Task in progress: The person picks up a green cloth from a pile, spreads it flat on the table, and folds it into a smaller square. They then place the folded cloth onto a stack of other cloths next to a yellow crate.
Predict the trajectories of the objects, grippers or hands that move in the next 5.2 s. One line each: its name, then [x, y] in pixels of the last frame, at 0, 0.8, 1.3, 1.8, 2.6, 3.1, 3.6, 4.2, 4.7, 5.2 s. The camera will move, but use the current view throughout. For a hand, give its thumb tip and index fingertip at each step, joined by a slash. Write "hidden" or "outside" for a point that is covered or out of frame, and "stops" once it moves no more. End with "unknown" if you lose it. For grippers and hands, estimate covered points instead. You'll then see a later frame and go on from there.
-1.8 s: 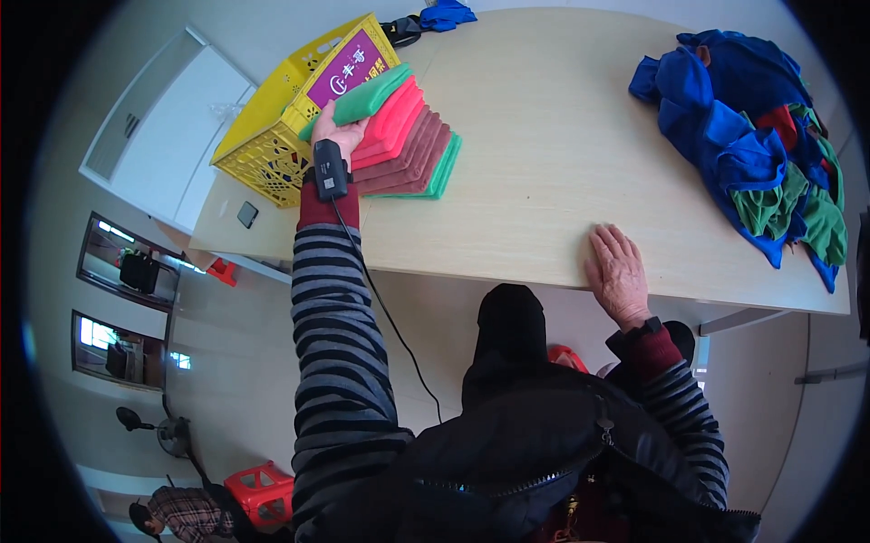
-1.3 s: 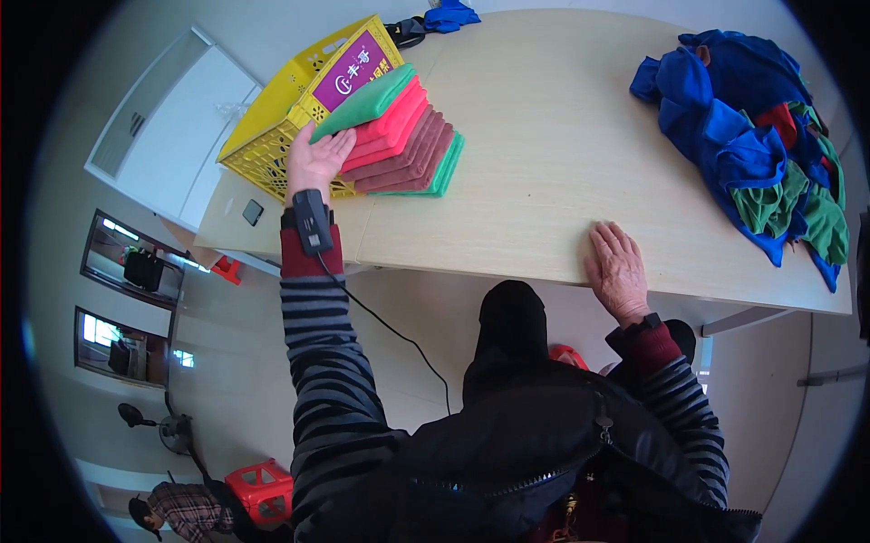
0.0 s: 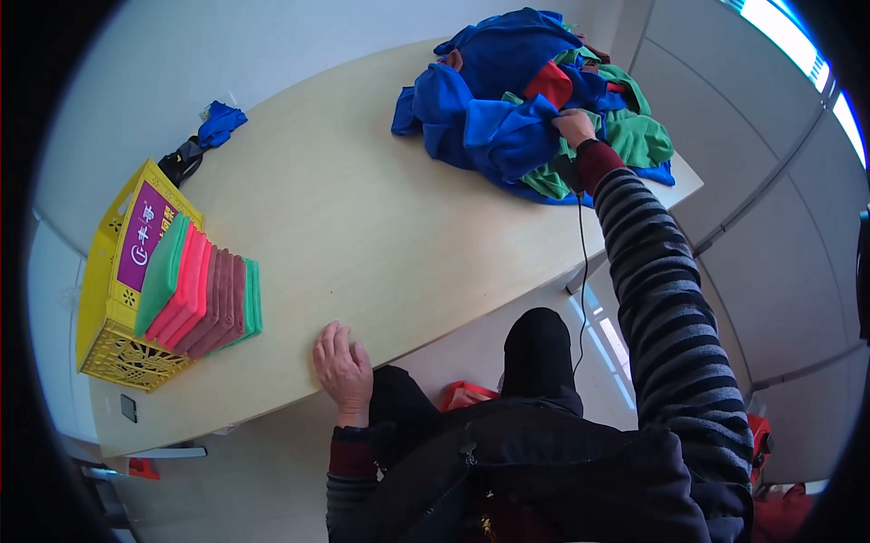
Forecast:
blue cloth: [510, 138] [450, 232] [421, 261] [442, 238] [477, 176] stops
green cloth: [549, 176] [549, 176] [489, 178] [561, 149] [512, 183] [405, 273] [400, 266] [331, 341] [358, 327] [346, 340]
left hand: [356, 343]/[346, 329] [371, 336]/[348, 313] [389, 316]/[381, 307] [397, 271]/[394, 269] [383, 152]/[415, 145] [332, 224]/[333, 204] [299, 182]/[303, 175] [213, 246]/[214, 239] [252, 371]/[248, 364] [231, 365]/[227, 358]
right hand: [552, 114]/[558, 114] [391, 249]/[386, 245] [490, 177]/[496, 142] [603, 108]/[595, 107] [493, 92]/[465, 89] [446, 176]/[428, 170] [496, 172]/[467, 162] [470, 278]/[454, 282] [484, 207]/[471, 203] [486, 191]/[476, 186]

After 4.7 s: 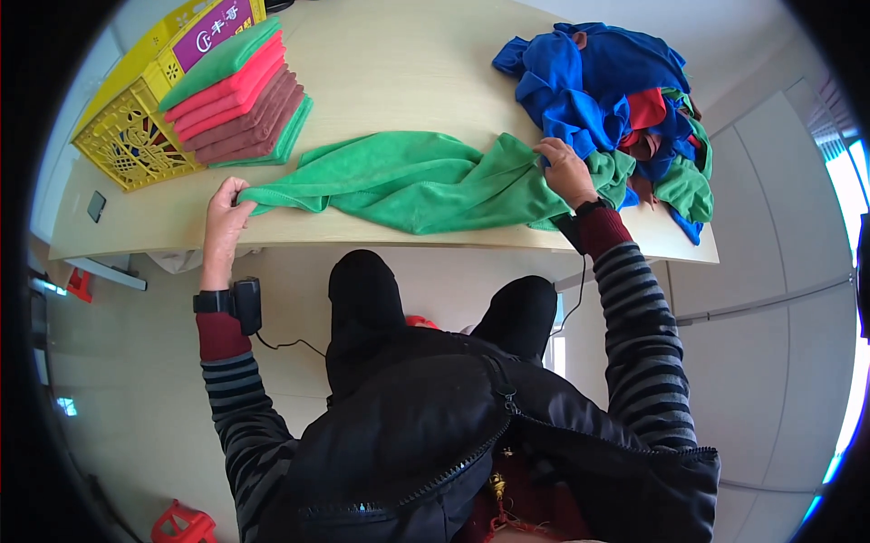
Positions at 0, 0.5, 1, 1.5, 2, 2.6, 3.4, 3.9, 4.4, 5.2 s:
green cloth: [419, 183] [406, 187] [408, 186] [406, 186] [408, 123] [450, 77] [435, 216] [445, 231] [444, 231] [441, 223]
left hand: [251, 199]/[251, 190] [238, 179]/[237, 171] [236, 183]/[240, 173] [234, 179]/[239, 167] [189, 116]/[194, 111] [164, 71]/[172, 63] [328, 151]/[339, 155] [444, 151]/[447, 143] [443, 148]/[451, 139] [421, 149]/[418, 146]
right hand: [544, 162]/[534, 153] [551, 150]/[545, 142] [542, 157]/[537, 150] [538, 157]/[534, 150] [647, 81]/[642, 75] [715, 105]/[709, 96] [540, 171]/[535, 161] [457, 174]/[456, 156] [454, 173]/[450, 148] [455, 134]/[443, 122]

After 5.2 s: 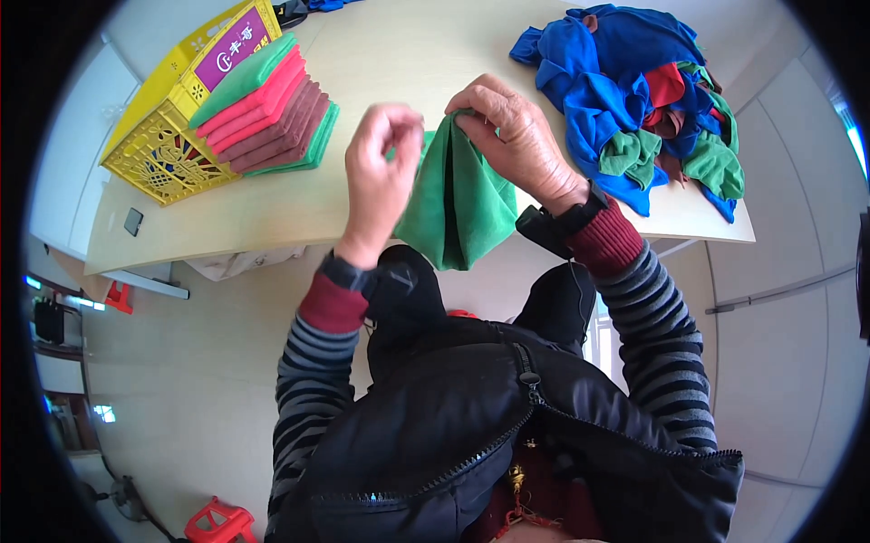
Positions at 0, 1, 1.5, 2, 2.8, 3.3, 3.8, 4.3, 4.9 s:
green cloth: [455, 197] [483, 152] [482, 153] [490, 140] [484, 114] [462, 32] [459, 144] stops
left hand: [436, 135]/[434, 133] [399, 231]/[397, 228] [382, 208]/[394, 204] [327, 157]/[315, 145] [296, 61]/[290, 56] [326, 14]/[314, 8] [342, 188]/[338, 182] [357, 180]/[354, 170] [344, 181]/[345, 170]
right hand: [468, 119]/[454, 109] [557, 52]/[550, 42] [564, 54]/[560, 47] [627, 49]/[621, 43] [635, 43]/[625, 36] [615, 60]/[616, 51] [523, 218]/[522, 210] stops

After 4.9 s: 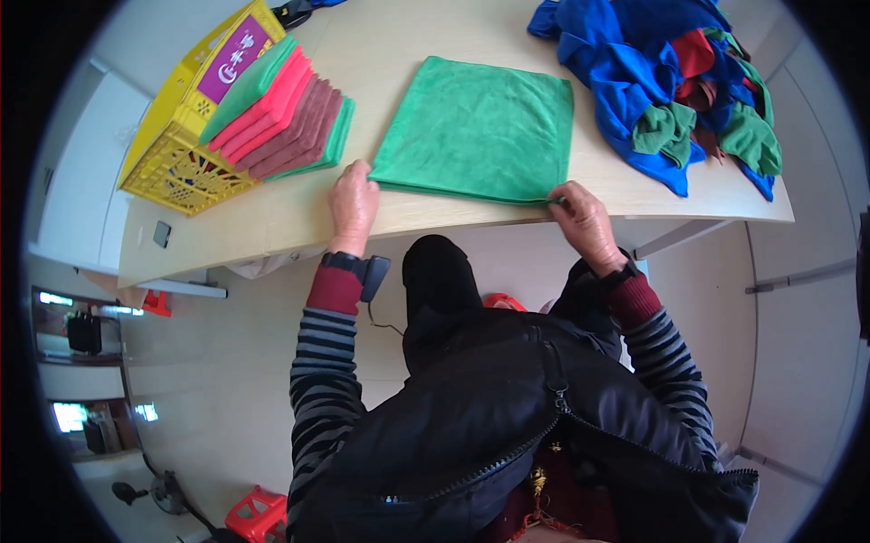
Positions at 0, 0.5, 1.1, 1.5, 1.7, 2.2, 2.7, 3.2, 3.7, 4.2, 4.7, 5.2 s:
green cloth: [478, 132] [472, 141] [461, 152] [460, 152] [456, 151] [478, 144] [478, 147] [467, 149] [462, 147] stops
left hand: [367, 178]/[367, 166] [466, 239]/[474, 221] [440, 249]/[436, 244] [423, 248]/[420, 242] [418, 247]/[415, 241] [392, 193]/[391, 181] [477, 207]/[472, 185] [543, 178]/[544, 164] [540, 176]/[544, 168] [552, 162]/[554, 165] [555, 167]/[558, 172] [541, 164]/[539, 162]
right hand: [556, 206]/[558, 198] [482, 241]/[484, 232] [575, 139]/[574, 126] [566, 147]/[559, 132] [562, 146]/[552, 130] [589, 164]/[582, 158] [560, 185]/[554, 175] [558, 187]/[551, 162] [552, 182]/[546, 169] [552, 180]/[554, 170] [554, 182]/[556, 174] [565, 168]/[568, 160]

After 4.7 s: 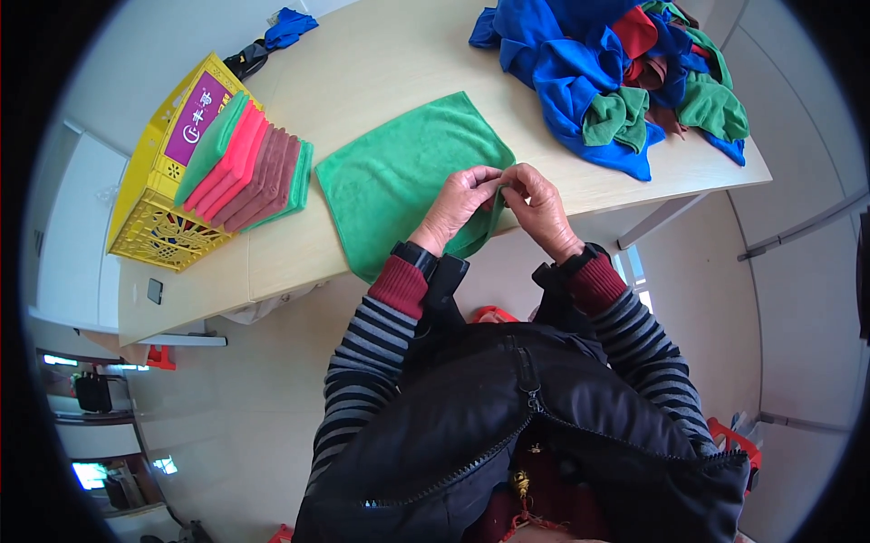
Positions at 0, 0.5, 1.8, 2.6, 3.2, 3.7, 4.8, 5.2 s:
green cloth: [406, 174] [405, 177] [406, 192] [407, 193] [408, 194] [399, 189] [416, 74] [422, 152]
left hand: [503, 178]/[508, 182] [489, 177]/[486, 176] [357, 295]/[355, 295] [387, 291]/[379, 281] [373, 291]/[374, 284] [344, 282]/[351, 274] [239, 84]/[244, 81] [338, 225]/[340, 223]
right hand: [505, 193]/[505, 184] [512, 178]/[513, 168] [517, 154]/[509, 148] [519, 153]/[515, 147] [521, 149]/[517, 144] [528, 134]/[522, 131] outside [538, 161]/[527, 154]

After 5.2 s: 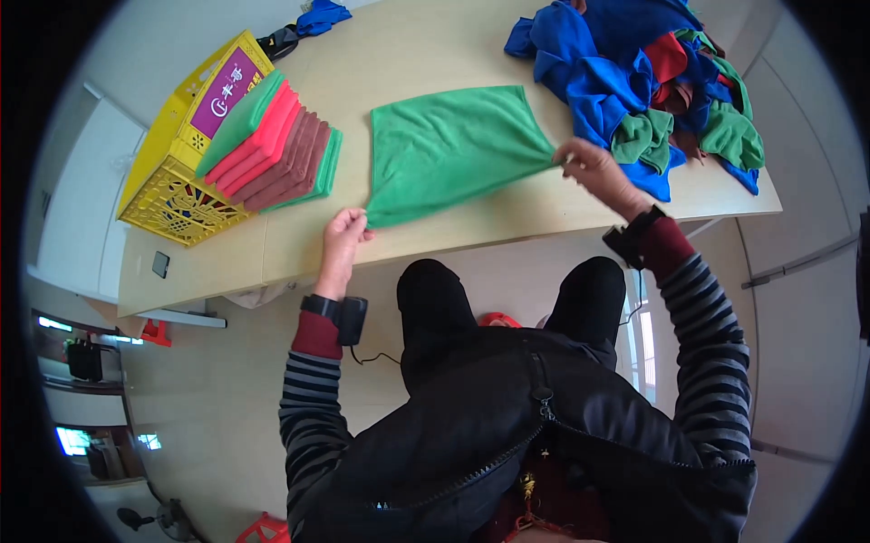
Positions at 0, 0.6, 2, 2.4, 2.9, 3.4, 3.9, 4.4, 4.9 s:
green cloth: [455, 149] [456, 165] [459, 161] [463, 168] [460, 170] [470, 166] [477, 168] stops
left hand: [362, 214]/[364, 212] [374, 238]/[370, 227] [431, 221]/[430, 216] [428, 244]/[430, 237] [388, 198]/[386, 190] [517, 233]/[517, 220] [553, 229]/[551, 223] [547, 220]/[547, 215] [546, 211]/[544, 209]
right hand: [567, 171]/[557, 163] [570, 209]/[564, 202] [519, 218]/[517, 215] [521, 234]/[523, 226] [509, 179]/[509, 166] [582, 225]/[580, 215] [568, 226]/[571, 217] [567, 222]/[570, 216] [563, 221]/[568, 214]

